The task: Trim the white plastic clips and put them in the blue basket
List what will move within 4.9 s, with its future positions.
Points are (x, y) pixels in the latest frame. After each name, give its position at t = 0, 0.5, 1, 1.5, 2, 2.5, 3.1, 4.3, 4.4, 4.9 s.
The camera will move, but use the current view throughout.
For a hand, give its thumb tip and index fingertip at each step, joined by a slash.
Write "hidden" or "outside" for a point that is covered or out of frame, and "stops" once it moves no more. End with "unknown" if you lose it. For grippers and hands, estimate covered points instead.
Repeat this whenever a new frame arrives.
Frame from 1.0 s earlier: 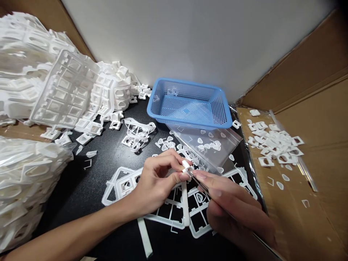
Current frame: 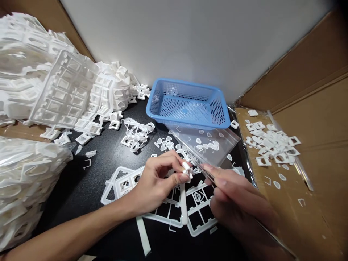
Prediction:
white plastic clip: (186, 169) (177, 129) (169, 120) (163, 113) stops
white plastic clip: hidden hidden hidden (189, 173) (202, 162) (198, 168) (188, 157) (190, 168) (190, 168) (188, 172)
metal trimming tool with yellow band: (242, 209) (234, 159) (213, 157) (209, 164) (236, 153) (217, 153) (229, 203) (239, 172) (233, 162) (210, 158)
left hand: (191, 174)/(182, 179) (178, 135)/(176, 136) (182, 124)/(186, 123) (175, 156)/(172, 162) (174, 162)/(173, 164) (185, 172)/(195, 158) (191, 160)/(188, 163) (194, 180)/(187, 171) (193, 178)/(185, 171) (191, 173)/(194, 160)
right hand: (214, 194)/(220, 184) (222, 159)/(220, 156) (205, 159)/(200, 158) (201, 167)/(198, 168) (223, 154)/(221, 153) (221, 145)/(217, 148) (213, 188)/(209, 181) (223, 168)/(221, 168) (224, 159)/(222, 161) (214, 148)/(208, 155)

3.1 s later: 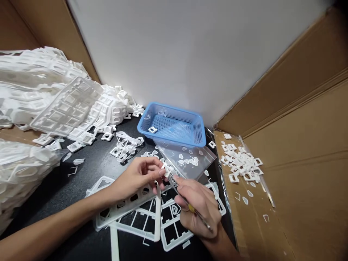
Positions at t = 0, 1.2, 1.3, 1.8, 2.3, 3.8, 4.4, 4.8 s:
white plastic clip: (166, 169) (166, 178) (166, 178) (164, 181) (159, 170) (156, 166) (160, 171) (162, 172)
metal trimming tool with yellow band: (189, 204) (201, 181) (199, 173) (184, 170) (191, 165) (174, 197) stops
white-handled craft knife: (158, 214) (158, 214) (158, 214) (158, 214) (158, 214) (205, 185) (205, 190) (206, 189)
left hand: (168, 171)/(167, 174) (168, 188)/(164, 181) (168, 186)/(163, 181) (166, 181)/(171, 171) (161, 175)/(163, 165) (159, 166)/(163, 162) (166, 177)/(166, 166) (167, 178)/(167, 167)
right hand: (181, 195)/(177, 187) (191, 178)/(189, 178) (192, 171)/(191, 173) (187, 162)/(184, 169) (184, 168)/(181, 165) (177, 184)/(182, 181) (177, 181)/(178, 183) (177, 181)/(176, 181)

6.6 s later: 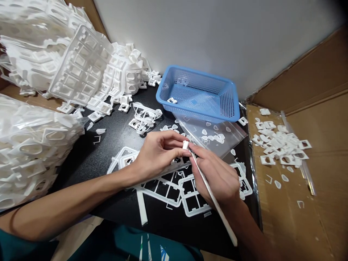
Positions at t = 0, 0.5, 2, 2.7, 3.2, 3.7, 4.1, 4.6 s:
white plastic clip: (186, 146) (186, 145) (185, 138) (182, 137) (185, 144) (187, 147) (188, 150) (191, 156)
metal trimming tool with yellow band: (197, 172) (197, 172) (197, 172) (194, 163) (192, 157) (192, 161) (211, 159) (230, 150)
white-handled craft knife: (213, 197) (211, 197) (254, 169) (179, 190) stops
left hand: (193, 154)/(191, 143) (191, 156)/(191, 144) (189, 140)/(189, 133) (190, 144)/(184, 131) (192, 147)/(188, 140) (194, 152)/(191, 142) (193, 155)/(192, 146) (195, 163)/(197, 154)
right hand: (193, 161)/(187, 164) (194, 160)/(188, 161) (213, 148)/(215, 146) (187, 162)/(183, 159) (194, 160)/(199, 168) (192, 166)/(195, 169) (203, 158)/(211, 168) (230, 144)/(224, 152)

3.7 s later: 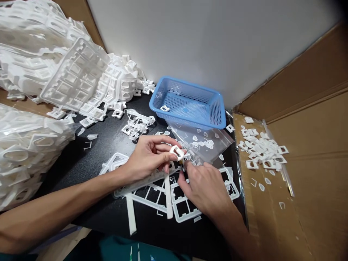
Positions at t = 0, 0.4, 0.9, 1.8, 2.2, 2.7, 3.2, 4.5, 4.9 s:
white plastic clip: (177, 152) (178, 155) (180, 161) (182, 168) (182, 167) stops
metal trimming tool with yellow band: (183, 166) (198, 164) (214, 155) (217, 158) (216, 159) (215, 158) (219, 158) (218, 162) (219, 162)
left hand: (183, 157)/(181, 148) (182, 161)/(182, 152) (185, 168)/(186, 159) (187, 175)/(188, 164) stops
right hand: (183, 171)/(186, 174) (193, 163)/(200, 172) (215, 150)/(210, 157) (209, 154)/(214, 163) (205, 154)/(210, 162) (204, 155)/(208, 163) (213, 153)/(215, 162) (206, 159)/(210, 165) (207, 160)/(213, 164)

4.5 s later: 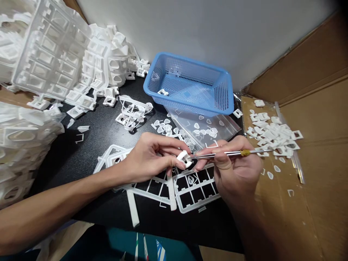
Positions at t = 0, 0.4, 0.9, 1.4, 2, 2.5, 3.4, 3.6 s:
metal trimming tool with yellow band: (231, 154) (233, 154) (233, 157) (232, 156) (233, 158) (234, 158) (236, 159) (238, 161)
right hand: (213, 149)/(218, 157) (215, 151)/(222, 156) (211, 154)/(215, 156) (219, 151)/(223, 157) (212, 155)/(217, 157) (211, 153)/(219, 157) (220, 155)/(222, 159) (217, 157)/(222, 160)

